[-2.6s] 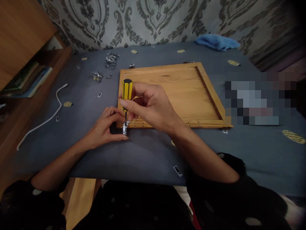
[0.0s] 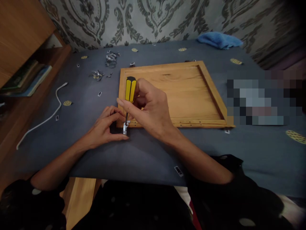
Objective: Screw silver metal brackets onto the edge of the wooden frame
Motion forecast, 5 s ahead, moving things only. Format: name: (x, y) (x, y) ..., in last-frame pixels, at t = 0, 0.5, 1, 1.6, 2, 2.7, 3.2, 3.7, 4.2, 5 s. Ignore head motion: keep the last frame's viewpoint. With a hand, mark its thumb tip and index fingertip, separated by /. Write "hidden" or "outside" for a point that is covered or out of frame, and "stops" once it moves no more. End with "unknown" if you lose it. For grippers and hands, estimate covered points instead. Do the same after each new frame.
yellow and black screwdriver: (129, 97) (129, 97) (129, 98) (135, 89) (130, 96) (128, 99) (128, 99) (129, 99) (138, 91) (130, 99)
right hand: (113, 99)/(127, 101) (114, 106)/(124, 103) (113, 106)/(124, 103) (115, 90)/(134, 98) (115, 99)/(128, 102) (115, 103)/(131, 106) (114, 94)/(122, 101) (110, 97)/(127, 101) (119, 78)/(150, 95) (111, 95)/(132, 103)

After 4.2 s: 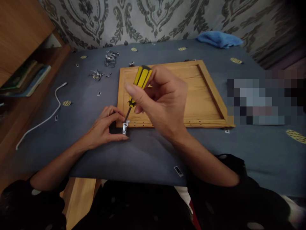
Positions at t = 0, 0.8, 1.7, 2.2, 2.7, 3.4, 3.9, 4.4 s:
yellow and black screwdriver: (137, 91) (129, 99) (126, 102) (124, 104) (123, 105) (133, 95) (133, 99) (127, 99)
right hand: (117, 78)/(149, 95) (110, 95)/(131, 102) (107, 104)/(132, 106) (111, 111)/(122, 111) (108, 108)/(130, 113) (115, 95)/(135, 102) (118, 97)/(130, 101) (114, 105)/(122, 103)

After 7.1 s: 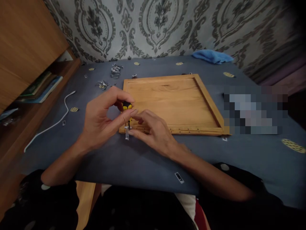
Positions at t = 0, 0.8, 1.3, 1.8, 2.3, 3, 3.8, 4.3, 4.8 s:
yellow and black screwdriver: (128, 111) (119, 107) (119, 107) (121, 109) (122, 109) (131, 116) (128, 118) (122, 113) (118, 114)
left hand: (137, 110)/(136, 105) (122, 104)/(119, 88) (123, 104)/(121, 90) (123, 106)/(123, 91) (125, 106)/(127, 94) (146, 91)/(137, 107) (137, 97)/(135, 113) (123, 82)/(126, 100) (128, 91)/(125, 100)
right hand: (125, 131)/(130, 120) (123, 142)/(129, 130) stops

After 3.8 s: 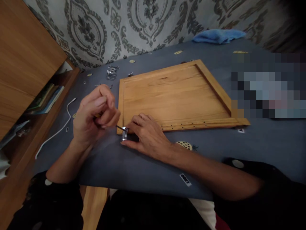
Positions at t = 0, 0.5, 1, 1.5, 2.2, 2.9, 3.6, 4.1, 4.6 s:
yellow and black screwdriver: (104, 119) (102, 114) (104, 115) (107, 112) (107, 110) (107, 110) (105, 120) (94, 113) (102, 115)
left hand: (111, 95)/(113, 112) (93, 81)/(106, 99) (108, 90)/(110, 100) (115, 106)/(109, 104) (119, 111)/(109, 100) (114, 109)/(111, 100) (99, 98)/(113, 120) (69, 65)/(89, 102) (85, 71)/(104, 108)

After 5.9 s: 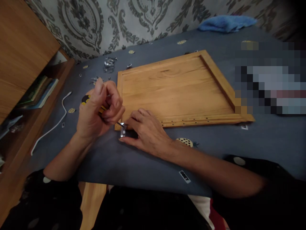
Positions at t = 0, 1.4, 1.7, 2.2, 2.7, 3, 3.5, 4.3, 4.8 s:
yellow and black screwdriver: (102, 111) (94, 112) (95, 114) (99, 110) (103, 109) (102, 108) (101, 108) (96, 107) (99, 112)
left hand: (110, 73)/(114, 111) (85, 69)/(105, 104) (89, 73)/(109, 107) (85, 53)/(108, 107) (109, 68)/(112, 89) (91, 55)/(114, 94) (108, 77)/(117, 100) (69, 52)/(100, 91) (102, 70)/(115, 89)

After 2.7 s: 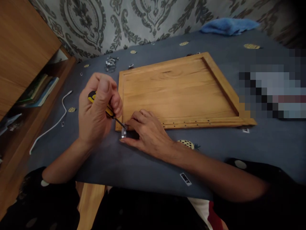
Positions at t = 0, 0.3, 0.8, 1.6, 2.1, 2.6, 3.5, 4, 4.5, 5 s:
yellow and black screwdriver: (106, 109) (106, 108) (104, 109) (99, 108) (103, 113) (105, 107) (99, 105) (103, 109) (104, 109) (105, 108)
left hand: (113, 68)/(116, 89) (97, 54)/(117, 94) (113, 77)/(121, 101) (74, 50)/(104, 91) (108, 70)/(120, 90) (101, 44)/(119, 94) (59, 30)/(106, 86) (87, 43)/(112, 95) (112, 57)/(122, 102) (110, 66)/(117, 83)

